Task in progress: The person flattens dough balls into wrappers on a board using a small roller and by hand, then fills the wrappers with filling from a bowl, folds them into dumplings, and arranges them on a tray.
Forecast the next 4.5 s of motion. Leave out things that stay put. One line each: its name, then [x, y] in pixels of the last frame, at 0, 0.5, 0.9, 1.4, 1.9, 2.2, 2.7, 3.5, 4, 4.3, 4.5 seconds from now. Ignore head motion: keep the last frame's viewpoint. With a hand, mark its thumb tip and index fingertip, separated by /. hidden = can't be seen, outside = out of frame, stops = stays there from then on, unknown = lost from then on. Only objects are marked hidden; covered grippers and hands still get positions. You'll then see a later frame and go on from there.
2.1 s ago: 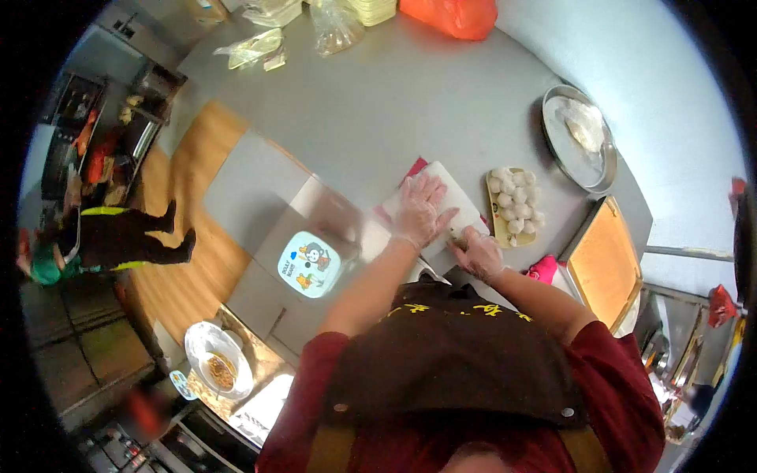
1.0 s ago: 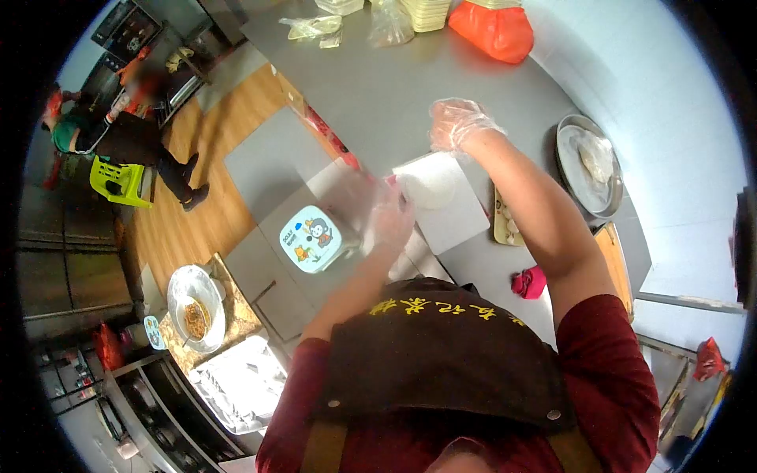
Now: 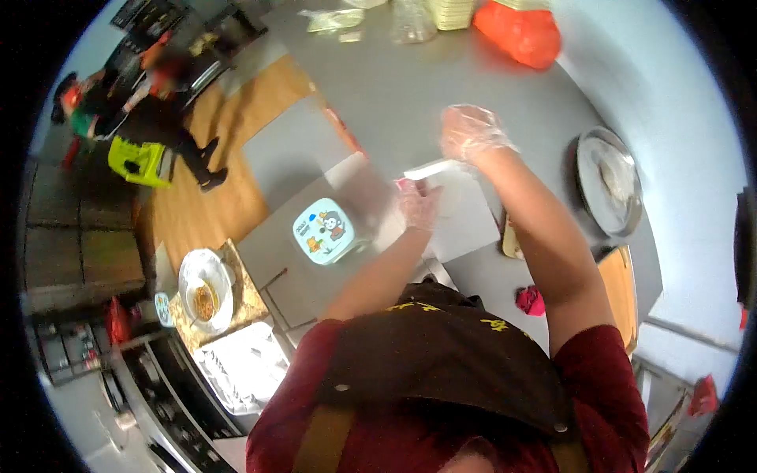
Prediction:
white dough press with wooden handle: [442, 187] [434, 187] [441, 207] [453, 205] [453, 205] [453, 205] [453, 205] [453, 205] [453, 201] [452, 189] [450, 180]
white dough wrapper: [442, 193] [441, 183] [382, 253] [232, 250] [204, 256] hidden hidden hidden hidden hidden hidden
white dough piece: hidden hidden hidden hidden hidden hidden hidden [540, 212] [417, 238] [435, 221] [439, 195]
left hand: [438, 188]/[430, 188] [432, 177]/[429, 176] [374, 253]/[376, 249] [227, 252]/[225, 250] [205, 251]/[199, 252] [194, 264]/[199, 257] [329, 257]/[326, 250] [425, 248]/[423, 230] [426, 251]/[423, 227] [442, 233]/[438, 212] [440, 203]/[436, 188]
right hand: [452, 138]/[455, 134] [441, 143]/[447, 125] [463, 238]/[468, 216] [357, 235]/[357, 212] [316, 247]/[318, 229] [322, 257]/[323, 241] [523, 259]/[529, 249] [537, 216]/[537, 206] [464, 244]/[477, 224] [464, 176]/[463, 163] [462, 160]/[470, 160]

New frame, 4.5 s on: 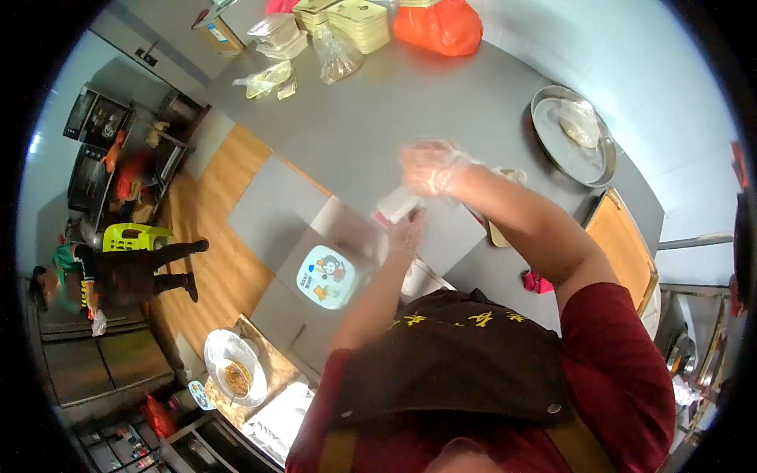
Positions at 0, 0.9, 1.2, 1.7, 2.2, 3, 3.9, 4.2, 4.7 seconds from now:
white dough press with wooden handle: [416, 201] [434, 212] [437, 217] [432, 217] [430, 215] [413, 201] [414, 206] [412, 211] [427, 224]
white dough piece: [416, 214] hidden hidden hidden hidden [421, 216] [411, 220] [416, 221] [276, 329]
left hand: [419, 221]/[412, 208] [453, 221]/[445, 196] [449, 219]/[442, 195] [444, 212]/[434, 191] [457, 285]/[459, 271] [401, 227]/[393, 223] [407, 211]/[400, 207] [417, 222]/[417, 217] [268, 326]/[269, 326]
right hand: [419, 179]/[426, 176] [453, 253]/[464, 244] [452, 252]/[464, 242] [450, 249]/[464, 240] [457, 250]/[447, 241] [410, 162]/[411, 161] [405, 163]/[403, 162] [408, 171]/[415, 159] [436, 251]/[442, 226]

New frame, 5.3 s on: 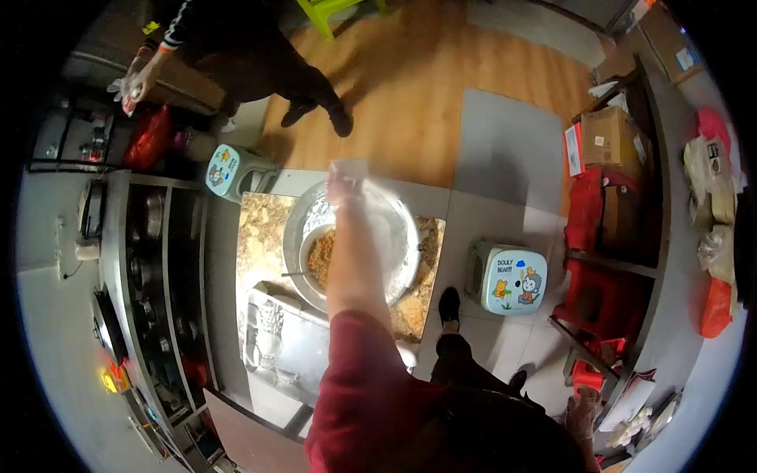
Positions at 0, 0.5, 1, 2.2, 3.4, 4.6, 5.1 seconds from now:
left hand: [336, 170]/[335, 162] [337, 190]/[343, 182] [573, 396]/[569, 393] [626, 447]/[636, 434] [632, 410]/[639, 402] [637, 414]/[646, 399] [599, 441]/[602, 431]
right hand: [572, 403]/[580, 390] [570, 406]/[578, 397] [618, 445]/[623, 443] [625, 443]/[624, 433] [621, 430]/[622, 429] [610, 426]/[617, 423] [618, 424]/[620, 420]

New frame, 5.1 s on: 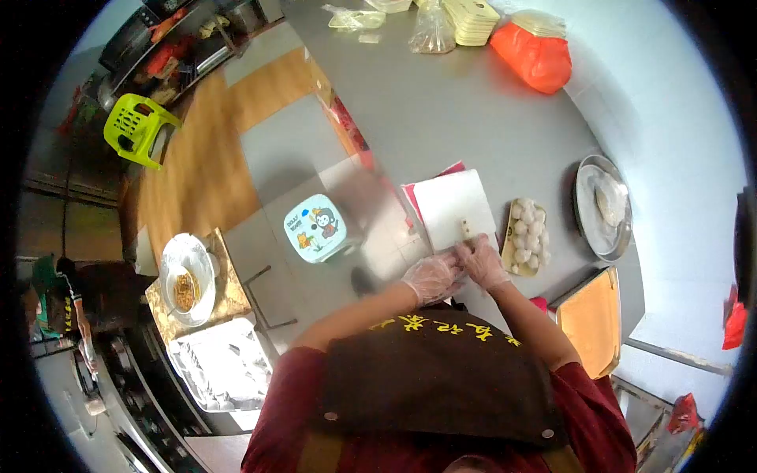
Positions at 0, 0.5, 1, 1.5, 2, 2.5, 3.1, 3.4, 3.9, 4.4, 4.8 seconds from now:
white dough press with wooden handle: [454, 210] [457, 205] [448, 187] [454, 188] [455, 184] [449, 191] [455, 211] stops
white dough piece: hidden hidden [454, 203] [454, 203] [453, 205] [450, 200] [255, 259] [165, 252] [155, 268] hidden hidden
left hand: [461, 282]/[456, 271] [453, 282]/[460, 265] [434, 221]/[423, 205] [426, 200]/[417, 192] [434, 192]/[425, 192] [459, 200]/[457, 197] [251, 255]/[256, 252] [168, 252]/[166, 250] [150, 271]/[152, 269] [156, 270]/[162, 269] [265, 234]/[271, 232]
right hand: [458, 246]/[474, 242] [477, 238]/[484, 233] [474, 143]/[477, 144] [466, 146]/[473, 139] [474, 141]/[470, 138] [465, 143]/[471, 135] [449, 243]/[470, 213] [312, 234]/[305, 210] [280, 250]/[289, 234] [289, 262]/[295, 246] [388, 249]/[399, 250]

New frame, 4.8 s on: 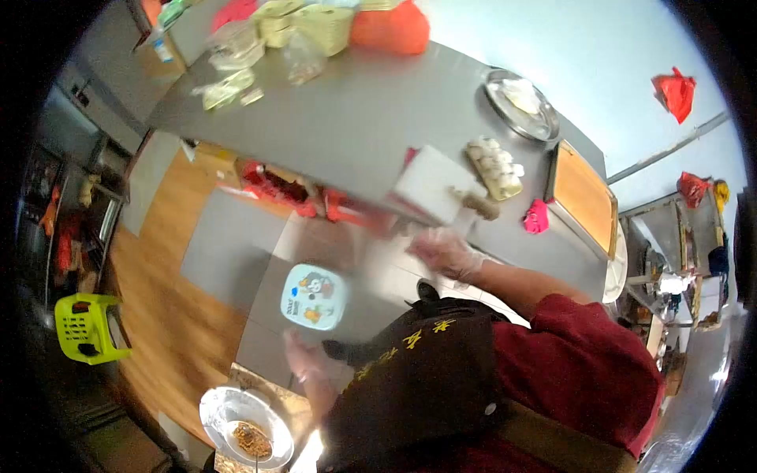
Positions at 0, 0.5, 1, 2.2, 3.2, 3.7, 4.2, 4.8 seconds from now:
white dough piece: hidden [506, 182] [485, 204] [455, 214] [407, 226] hidden hidden hidden
left hand: [296, 329]/[297, 324] [418, 253]/[420, 261] [512, 209]/[505, 188] [471, 211]/[467, 197] [422, 216]/[411, 211] [458, 183]/[446, 167] [458, 181]/[443, 165] [466, 230]/[457, 227]
right hand: [415, 255]/[423, 249] [509, 178]/[503, 166] [509, 189]/[498, 192] [513, 198]/[510, 187] [469, 197]/[473, 183] [459, 211]/[468, 204] stops

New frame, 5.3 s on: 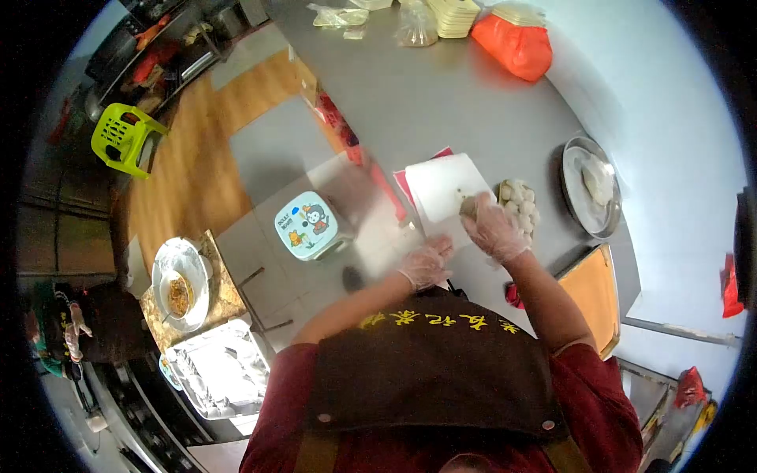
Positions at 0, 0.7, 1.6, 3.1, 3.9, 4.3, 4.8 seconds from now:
white dough press with wooden handle: [450, 192] [446, 175] [450, 179] [438, 191] hidden hidden hidden
white dough piece: hidden [448, 191] [448, 191] [419, 236] [192, 293] [204, 317] [154, 298]
left hand: [450, 273]/[451, 250] [456, 239]/[448, 204] [425, 192]/[408, 177] [420, 222]/[420, 220] [192, 287]/[195, 287] [209, 312]/[212, 310] [156, 295]/[158, 294]
right hand: [469, 219]/[479, 213] [466, 147]/[472, 145] [469, 143]/[467, 143] [465, 204]/[474, 193] [201, 250]/[205, 243] [187, 275]/[195, 265] [192, 271]/[197, 267]

